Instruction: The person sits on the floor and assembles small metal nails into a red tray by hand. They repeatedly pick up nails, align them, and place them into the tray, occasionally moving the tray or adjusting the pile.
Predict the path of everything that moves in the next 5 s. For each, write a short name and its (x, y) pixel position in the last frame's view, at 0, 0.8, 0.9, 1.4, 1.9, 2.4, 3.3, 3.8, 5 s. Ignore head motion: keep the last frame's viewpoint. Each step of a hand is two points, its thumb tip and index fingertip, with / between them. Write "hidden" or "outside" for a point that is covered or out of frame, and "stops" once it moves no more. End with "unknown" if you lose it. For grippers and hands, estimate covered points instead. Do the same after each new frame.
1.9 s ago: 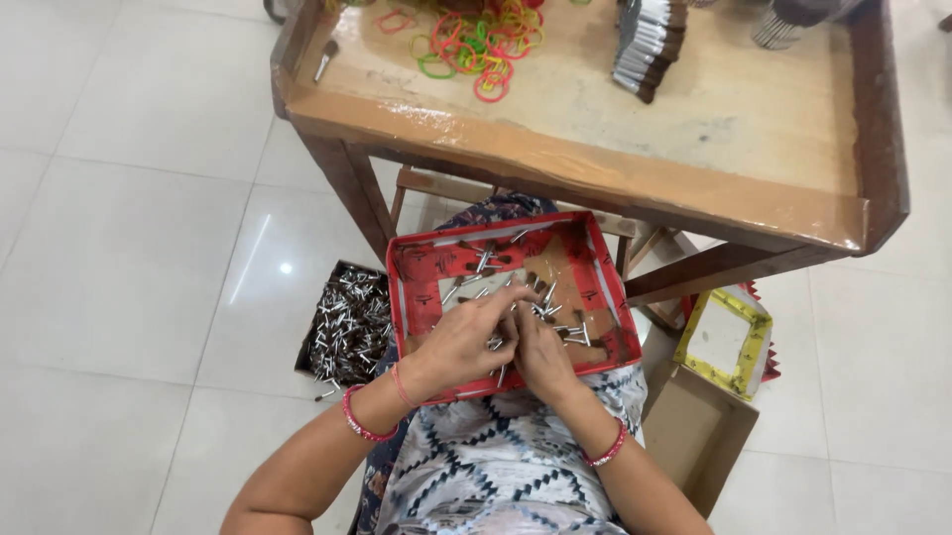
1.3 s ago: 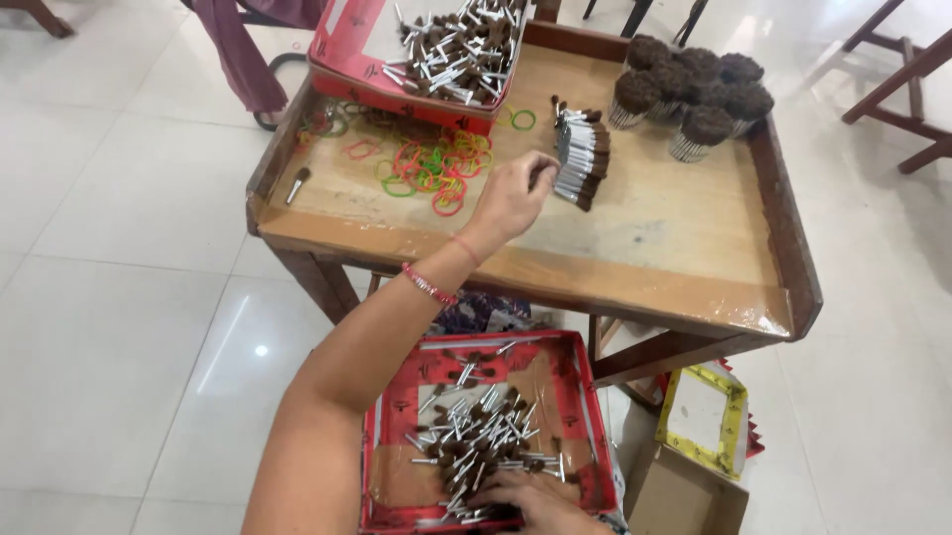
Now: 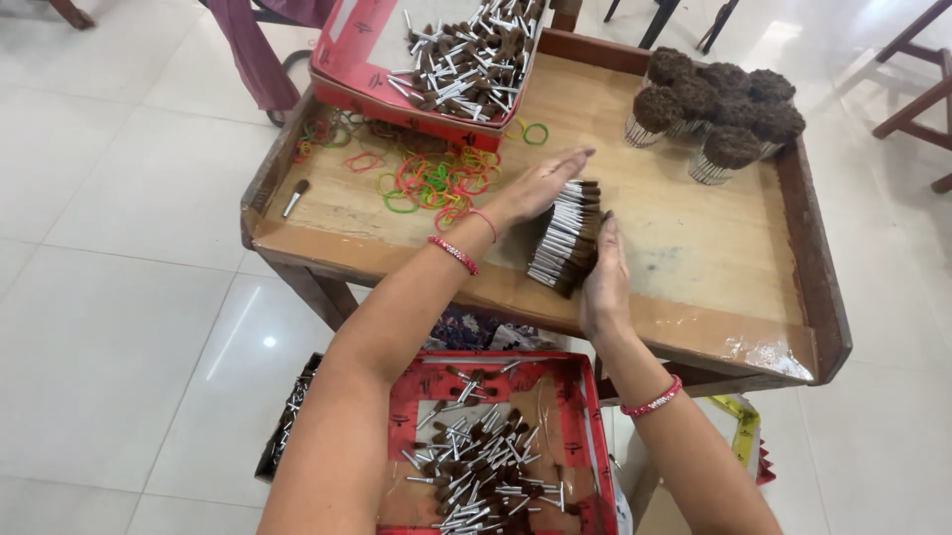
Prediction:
row of stacked brush heads: (568, 238) (561, 209) (554, 226) (569, 198) (577, 216) stops
handful of brush heads: hidden hidden hidden hidden (552, 250) (552, 355) (507, 412) hidden (519, 436)
left hand: (582, 162)/(591, 157) (425, 341)/(466, 347) (410, 354)/(450, 360) (386, 388)/(424, 395) (385, 400)/(417, 406) (523, 470)/(507, 376) (469, 367)/(497, 353) (540, 388)/(544, 362) (530, 376)/(534, 347)
right hand: (614, 224)/(609, 211) (507, 277)/(552, 211) (516, 291)/(562, 209) (547, 275)/(550, 230) (548, 275)/(568, 245) (541, 359)/(531, 332) (541, 382)/(515, 373) (545, 389)/(513, 365) (543, 385)/(523, 366)

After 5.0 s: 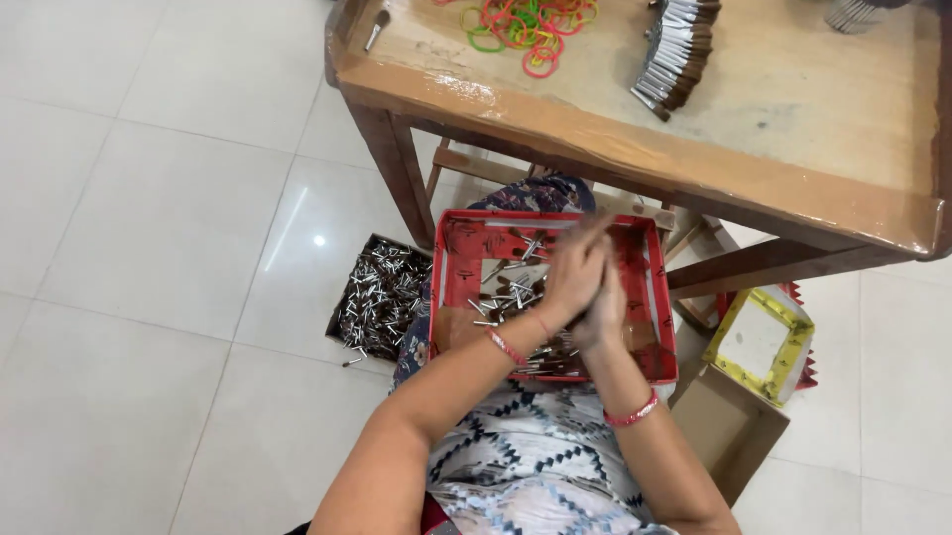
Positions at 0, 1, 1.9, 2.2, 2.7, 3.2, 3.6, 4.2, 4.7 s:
handful of brush heads: (586, 302) (589, 308) (616, 313) (625, 315) (614, 315) (630, 288) (622, 277) (608, 296) (611, 296)
left hand: (605, 239)/(610, 213) (614, 246)/(620, 222) (651, 266)/(659, 241) (633, 235)/(637, 207) (627, 240)/(627, 209) (651, 279)/(666, 250) (646, 263)/(660, 230) (637, 244)/(647, 217) (639, 245)/(646, 214)
right hand: (616, 252)/(593, 240) (615, 261)/(598, 243) (663, 270)/(647, 239) (655, 270)/(638, 247) (644, 266)/(626, 243) (658, 266)/(632, 225) (650, 265)/(635, 234) (635, 254)/(609, 231) (638, 248)/(618, 222)

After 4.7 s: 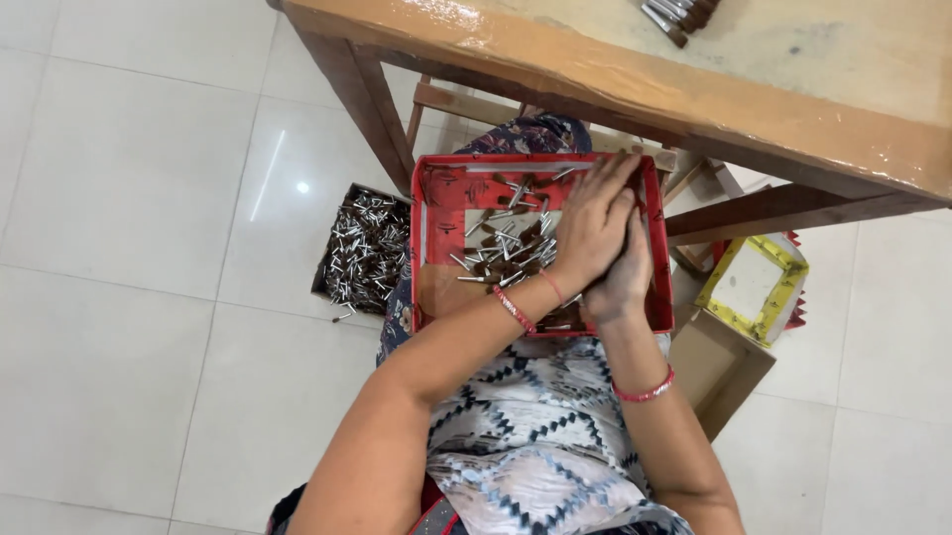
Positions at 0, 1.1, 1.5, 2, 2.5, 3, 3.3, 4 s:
handful of brush heads: (610, 265) (613, 281) (614, 286) (594, 279) (585, 278) (577, 269) (573, 274) (563, 286)
left hand: (640, 210)/(649, 175) (638, 227)/(651, 202) (647, 227)/(658, 195) (620, 221)/(628, 189) (606, 222)/(615, 188) (599, 210)/(608, 178) (596, 213)/(602, 183) (583, 217)/(592, 190)
right hand: (639, 213)/(617, 184) (661, 241)/(642, 209) (647, 228)/(626, 208) (620, 224)/(601, 205) (608, 222)/(581, 205) (602, 214)/(577, 197) (589, 219)/(566, 206) (584, 226)/(555, 215)

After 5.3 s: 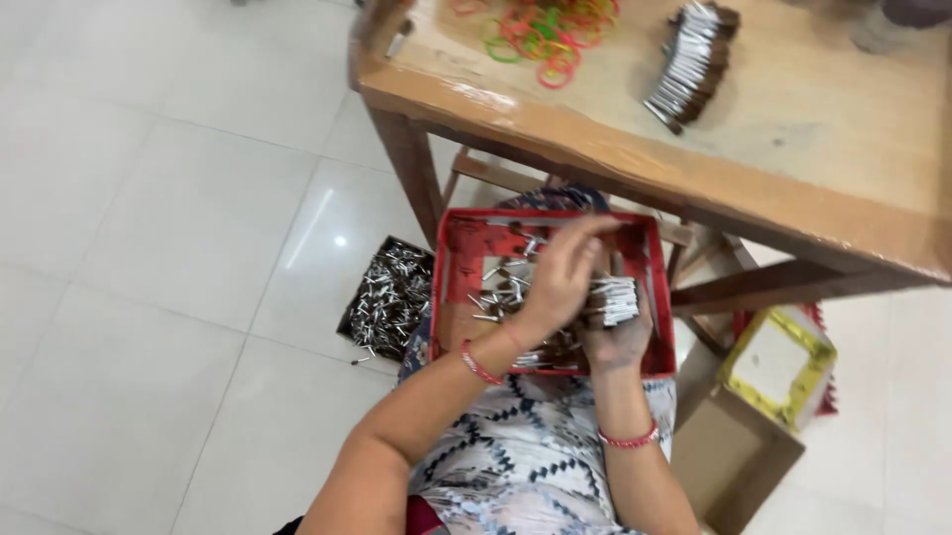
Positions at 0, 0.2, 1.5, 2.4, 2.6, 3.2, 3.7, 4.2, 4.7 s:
handful of brush heads: (611, 302) (609, 300) (590, 299) (603, 290) (598, 288) (586, 294) (583, 294) hidden hidden
left hand: (593, 236)/(606, 220) (567, 271)/(574, 262) (566, 251)/(587, 232) (588, 298)/(576, 274) (594, 309)/(583, 294) (550, 250)/(570, 230) (549, 245)/(576, 229) (623, 296)/(636, 278) (631, 293)/(636, 265)
right hand: (639, 283)/(616, 254) (636, 278)/(618, 253) (615, 282)/(599, 262) (636, 274)/(615, 256) (632, 273)/(602, 261) (616, 274)/(597, 259) (608, 277)/(587, 259) (630, 281)/(609, 246) (635, 274)/(613, 242)

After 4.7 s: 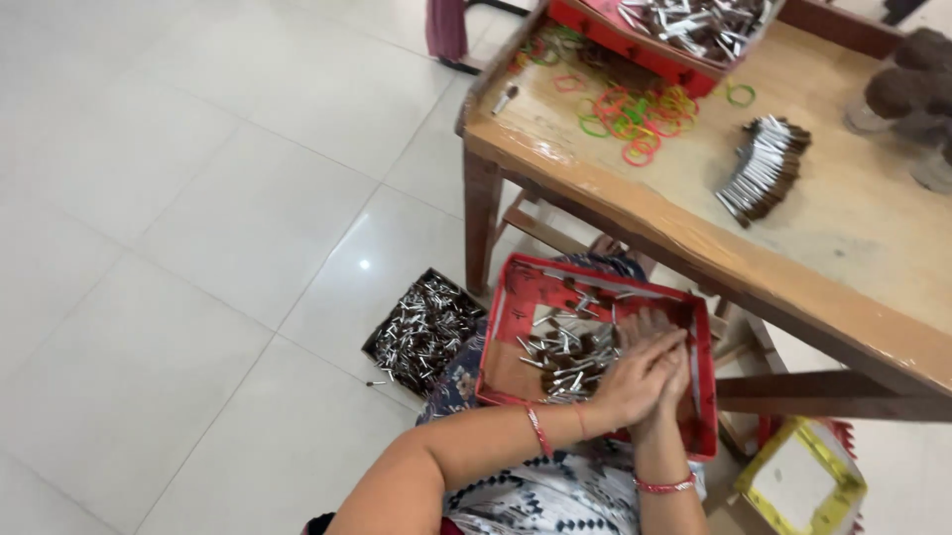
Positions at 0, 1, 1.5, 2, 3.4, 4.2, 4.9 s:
left hand: (674, 358)/(681, 333) (659, 315)/(668, 294) (679, 352)/(687, 329) (655, 334)/(662, 308) (650, 307)/(655, 282) (666, 356)/(675, 332) (644, 326)/(649, 298)
right hand: (677, 341)/(658, 308) (679, 339)/(657, 314) (659, 323)/(636, 300) (680, 377)/(659, 339) (653, 332)/(644, 313) (661, 352)/(636, 328) (652, 357)/(647, 332)

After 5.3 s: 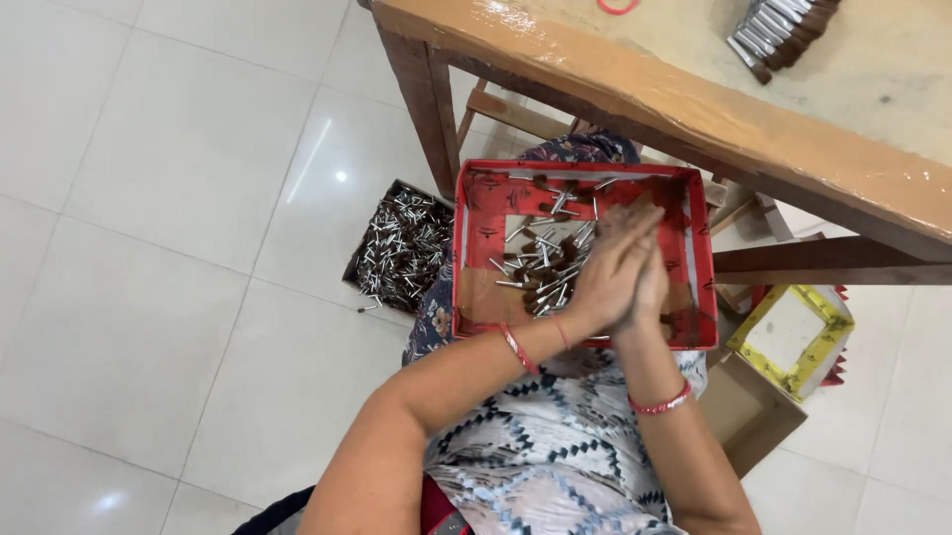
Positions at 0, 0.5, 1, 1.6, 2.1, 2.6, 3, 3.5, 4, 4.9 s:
handful of brush heads: hidden hidden hidden (597, 279) (604, 285) (603, 289) hidden hidden hidden (593, 255)
left hand: (647, 243)/(662, 212) (650, 251)/(663, 216) (646, 241)/(659, 210) (613, 196)/(616, 165) (622, 203)/(626, 168) (622, 209)/(620, 176) (654, 252)/(663, 217) (661, 236)/(639, 202) (657, 252)/(660, 219) (544, 320)/(548, 311)
right hand: (655, 240)/(636, 204) (652, 242)/(630, 204) (647, 237)/(634, 199) (631, 235)/(614, 214) (640, 241)/(620, 219) (640, 241)/(617, 218) (655, 232)/(624, 197) (648, 234)/(616, 197) (648, 229)/(614, 202) (597, 396)/(597, 372)

